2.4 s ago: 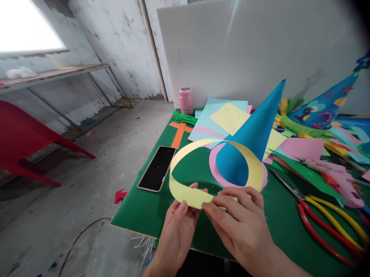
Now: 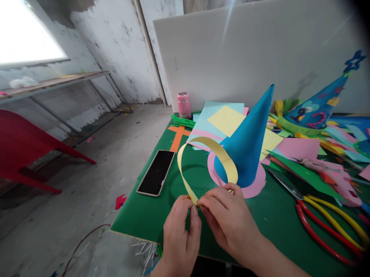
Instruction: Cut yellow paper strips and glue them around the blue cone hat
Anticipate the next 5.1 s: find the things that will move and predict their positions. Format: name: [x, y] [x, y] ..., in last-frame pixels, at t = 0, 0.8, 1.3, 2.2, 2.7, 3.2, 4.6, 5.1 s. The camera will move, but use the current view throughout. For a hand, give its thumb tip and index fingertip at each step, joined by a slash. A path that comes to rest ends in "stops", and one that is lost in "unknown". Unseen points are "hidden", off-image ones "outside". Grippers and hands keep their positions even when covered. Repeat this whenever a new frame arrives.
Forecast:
long yellow paper strip: [208, 143] [207, 153] [207, 151] [207, 152] [207, 151] [214, 144] [211, 153] [212, 156]
left hand: [196, 212]/[201, 217] [191, 214]/[195, 222] [188, 212]/[192, 220] [185, 209]/[190, 217] [189, 207]/[193, 211] [192, 206]/[198, 209] [196, 207]/[202, 207] [188, 201]/[194, 203]
right hand: [205, 207]/[197, 207] [207, 202]/[200, 205] [207, 197]/[202, 200] [209, 191]/[205, 194] [206, 197]/[198, 191] [202, 204]/[194, 192] [202, 201]/[192, 194] [215, 193]/[204, 187]

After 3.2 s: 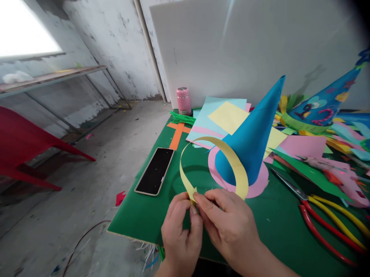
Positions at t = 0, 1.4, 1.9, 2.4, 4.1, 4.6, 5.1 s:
long yellow paper strip: [216, 142] [212, 152] [214, 155] [219, 155] [228, 167] stops
left hand: [193, 209]/[198, 211] [196, 209]/[203, 210] [188, 203]/[194, 204] [192, 198]/[195, 200] [197, 196]/[201, 199] [198, 197]/[201, 202] [201, 198]/[205, 205]
right hand: [203, 206]/[194, 194] [203, 204]/[192, 195] [217, 194]/[205, 188] [224, 233]/[211, 217] unknown

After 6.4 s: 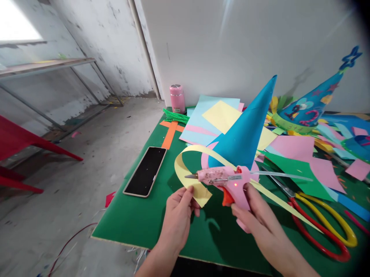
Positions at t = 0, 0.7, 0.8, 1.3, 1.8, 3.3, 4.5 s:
pink hot glue gun: [228, 182] [249, 212] [249, 211] [244, 209] [247, 210] [240, 206] [238, 207]
left hand: [195, 186]/[198, 197] [195, 187]/[196, 203] [195, 187]/[197, 204] [196, 188]/[195, 206] [196, 188]/[195, 205] [193, 187]/[190, 204] [193, 186]/[188, 204]
right hand: [232, 201]/[230, 184] [253, 234]/[244, 214] [252, 235]/[242, 215] [250, 231]/[241, 216] [252, 233]/[243, 218] [247, 227]/[238, 206] [244, 229]/[236, 209]

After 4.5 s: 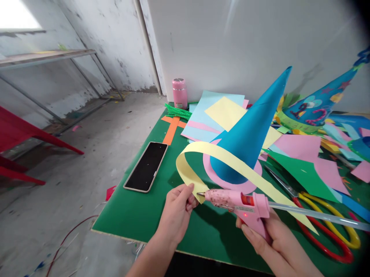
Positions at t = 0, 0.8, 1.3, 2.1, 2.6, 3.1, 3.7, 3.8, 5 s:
pink hot glue gun: [243, 205] [249, 208] [252, 208] [241, 207] [244, 204] [248, 200] [243, 203] [243, 203] [251, 203]
right hand: [248, 228]/[239, 208] [253, 227]/[245, 209] [252, 229]/[245, 207] [243, 227]/[236, 206] [248, 226]/[240, 205] [250, 220]/[243, 205] [245, 222]/[237, 203] [247, 223]/[240, 203] [254, 221]/[246, 207]

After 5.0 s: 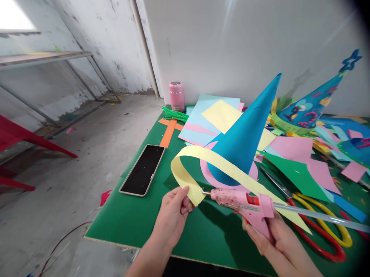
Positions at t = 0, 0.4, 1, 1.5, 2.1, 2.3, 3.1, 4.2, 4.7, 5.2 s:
pink hot glue gun: [247, 205] [250, 208] [248, 211] [247, 204] [249, 206] [251, 209] [239, 212] [259, 209] [270, 210] [281, 212]
right hand: [250, 223]/[243, 209] [252, 228]/[246, 210] [250, 230]/[244, 210] [249, 223]/[241, 205] [251, 225]/[243, 207] [254, 228]/[246, 209] [243, 233]/[237, 206] [262, 230]/[251, 214] unknown

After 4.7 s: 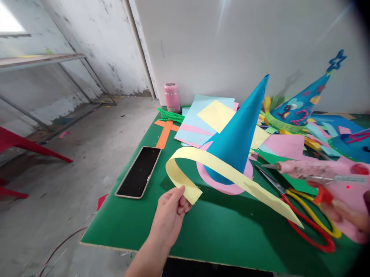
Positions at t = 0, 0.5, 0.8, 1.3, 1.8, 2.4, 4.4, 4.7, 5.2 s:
long yellow paper strip: [212, 162] [212, 158] [213, 158] [213, 158] [212, 158] [212, 159] [212, 163] [211, 154] [205, 137]
pink hot glue gun: [262, 206] [273, 207] [239, 205] [238, 204] [237, 201] [240, 203] [316, 180] stops
left hand: [186, 186]/[180, 203] [187, 185]/[183, 204] [186, 186]/[184, 204] [185, 186]/[183, 205] [185, 187]/[182, 205] [184, 187]/[181, 205] [186, 185]/[183, 204] [187, 185]/[183, 205] [179, 191]/[181, 204]

